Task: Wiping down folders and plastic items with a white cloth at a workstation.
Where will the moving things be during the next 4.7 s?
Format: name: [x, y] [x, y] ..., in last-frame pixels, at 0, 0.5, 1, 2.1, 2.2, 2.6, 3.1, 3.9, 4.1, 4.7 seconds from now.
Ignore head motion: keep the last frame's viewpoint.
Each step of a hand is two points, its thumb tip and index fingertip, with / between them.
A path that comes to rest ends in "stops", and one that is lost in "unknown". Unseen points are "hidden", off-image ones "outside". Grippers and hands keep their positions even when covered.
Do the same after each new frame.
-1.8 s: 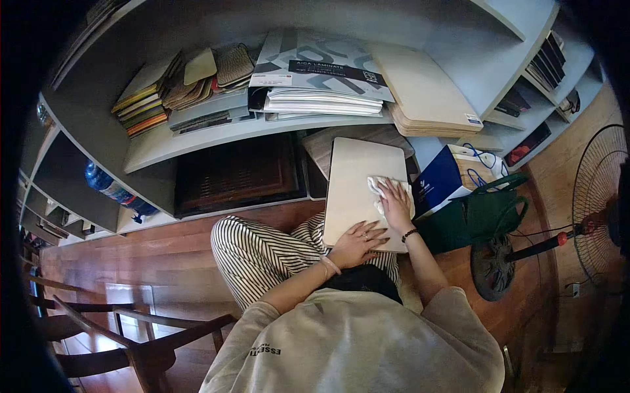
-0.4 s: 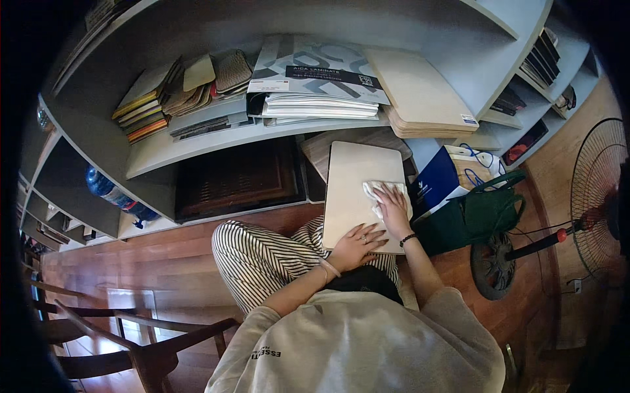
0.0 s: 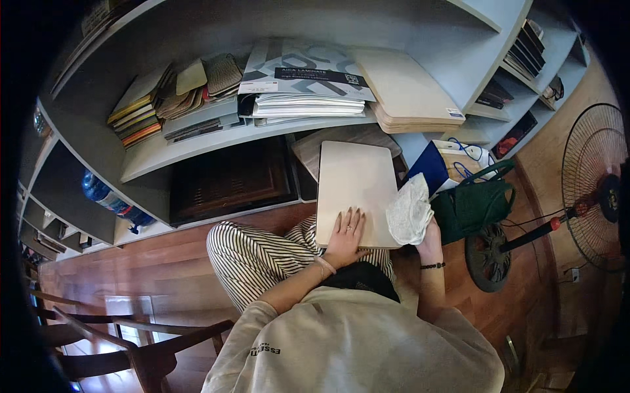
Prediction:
beige plywood sample board: [358, 193] [359, 199] [328, 196] [328, 196] [328, 196] [328, 196] [328, 196] [363, 197] [364, 196] [356, 198]
white cloth: [408, 211] [414, 209] [393, 218] [356, 217] [371, 214] [340, 241] [340, 234] [433, 256] [426, 255] [426, 254]
left hand: [370, 250]/[367, 216] [365, 248]/[362, 216] [346, 218]/[337, 193] [283, 200]/[291, 192] [280, 204]/[284, 199] [291, 210]/[329, 206] [306, 212]/[342, 210] [395, 256]/[404, 234] [390, 257]/[402, 235] [371, 246]/[383, 230]
right hand: [422, 209]/[416, 197] [441, 211]/[427, 198] [436, 215]/[412, 199] [427, 173]/[387, 178] [417, 173]/[376, 177] [365, 192]/[334, 196] [360, 216]/[364, 196] [436, 255]/[436, 246] [427, 255]/[429, 243] [427, 252]/[426, 245]

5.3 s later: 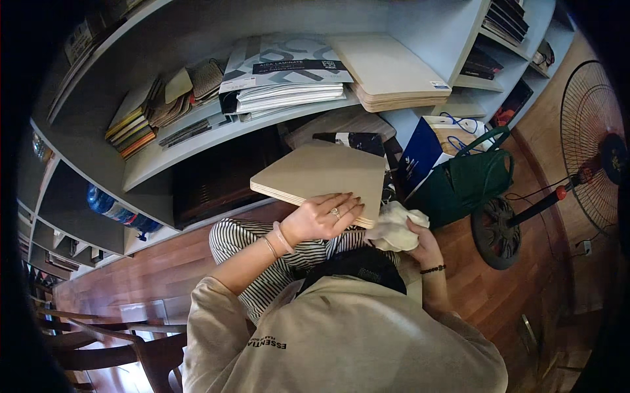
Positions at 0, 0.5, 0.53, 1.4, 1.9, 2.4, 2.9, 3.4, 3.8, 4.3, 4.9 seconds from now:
beige plywood sample board: [328, 179] [323, 211] [324, 211] [296, 201] [329, 200] [320, 197] [318, 197] [318, 201] [316, 201] [316, 194] [314, 185]
white cloth: [396, 227] [401, 207] [399, 208] [410, 194] [413, 188] [341, 208] [338, 206] [329, 226] [319, 202] [311, 198] [301, 194]
left hand: [346, 215]/[356, 202] [339, 239]/[345, 222] [330, 233]/[334, 217] [229, 205]/[233, 200] [270, 204]/[274, 204] [301, 233]/[287, 213] [302, 233]/[290, 213] [302, 231]/[290, 212] [303, 232]/[291, 212] [297, 222]/[288, 210] [294, 223]/[292, 212]
right hand: [408, 216]/[399, 212] [403, 177]/[386, 173] [403, 178]/[388, 172] [408, 193]/[413, 184] [410, 185]/[413, 178] [341, 227]/[326, 203] [339, 228]/[322, 205] [325, 248]/[311, 228] [308, 218]/[300, 193] unknown

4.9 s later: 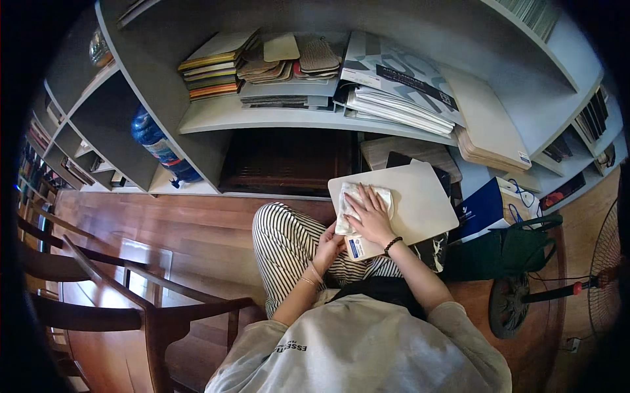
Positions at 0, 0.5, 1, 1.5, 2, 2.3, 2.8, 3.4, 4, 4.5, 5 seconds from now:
white cloth: [363, 206] [367, 224] [366, 221] [365, 218] [356, 215] [352, 209] [346, 200] [348, 203] [349, 206] [358, 183] [362, 211]
left hand: [344, 231]/[345, 219] [344, 232]/[346, 218] [342, 233]/[345, 223] [346, 235]/[348, 222] [343, 237]/[345, 229] [344, 241]/[346, 233] [345, 236]/[348, 230] stops
right hand: [349, 217]/[348, 195] [354, 235]/[349, 213] unknown

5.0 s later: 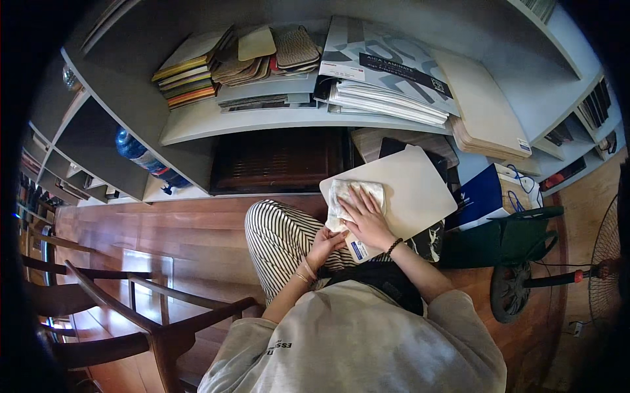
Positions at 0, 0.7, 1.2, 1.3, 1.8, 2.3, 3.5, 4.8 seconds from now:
white cloth: [355, 203] [361, 184] [366, 193] [366, 180] [369, 196] [375, 176] [378, 190] hidden
left hand: [344, 233]/[346, 222] [343, 233]/[345, 220] [343, 233]/[346, 221] [345, 232]/[347, 220] [344, 233]/[344, 220] [345, 232]/[345, 219] [350, 239]/[352, 219] [353, 236]/[332, 205]
right hand: [346, 220]/[342, 197] [351, 200]/[350, 178] [355, 209]/[351, 186] [356, 196]/[355, 174] [356, 214]/[355, 192] [363, 192]/[362, 171] [365, 207]/[370, 185] unknown

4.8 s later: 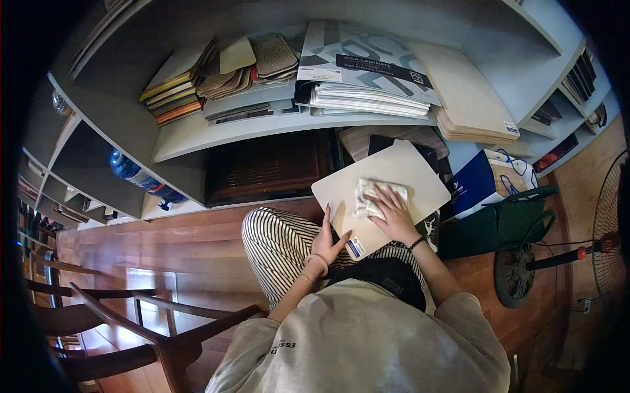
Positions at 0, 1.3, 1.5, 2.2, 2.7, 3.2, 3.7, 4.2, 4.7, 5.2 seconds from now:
white cloth: hidden [390, 211] [371, 233] [385, 225] [406, 213] [398, 228] [420, 207] [406, 220] [416, 206] [421, 203]
left hand: [349, 235]/[325, 206] [347, 233]/[336, 210] [345, 234]/[339, 213] [345, 234]/[340, 213] [346, 233]/[341, 213] [346, 233]/[341, 213] [346, 234]/[342, 213] [347, 236]/[341, 214] [357, 240]/[347, 214] [355, 235]/[326, 208]

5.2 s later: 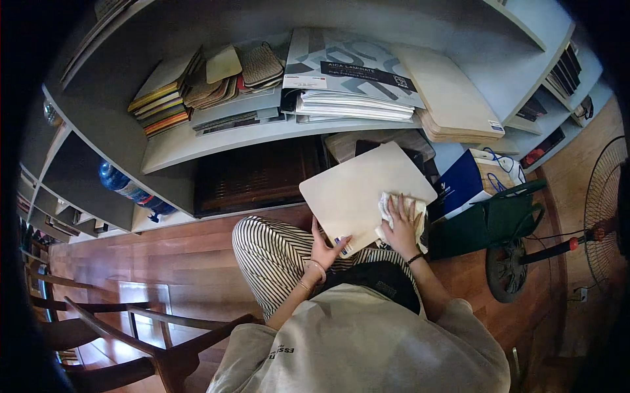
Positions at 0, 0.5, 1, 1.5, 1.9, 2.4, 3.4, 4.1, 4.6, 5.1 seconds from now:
white cloth: [411, 205] [415, 203] [406, 212] [413, 196] [409, 204] [402, 198] [392, 197] [383, 207] [382, 185] [376, 204]

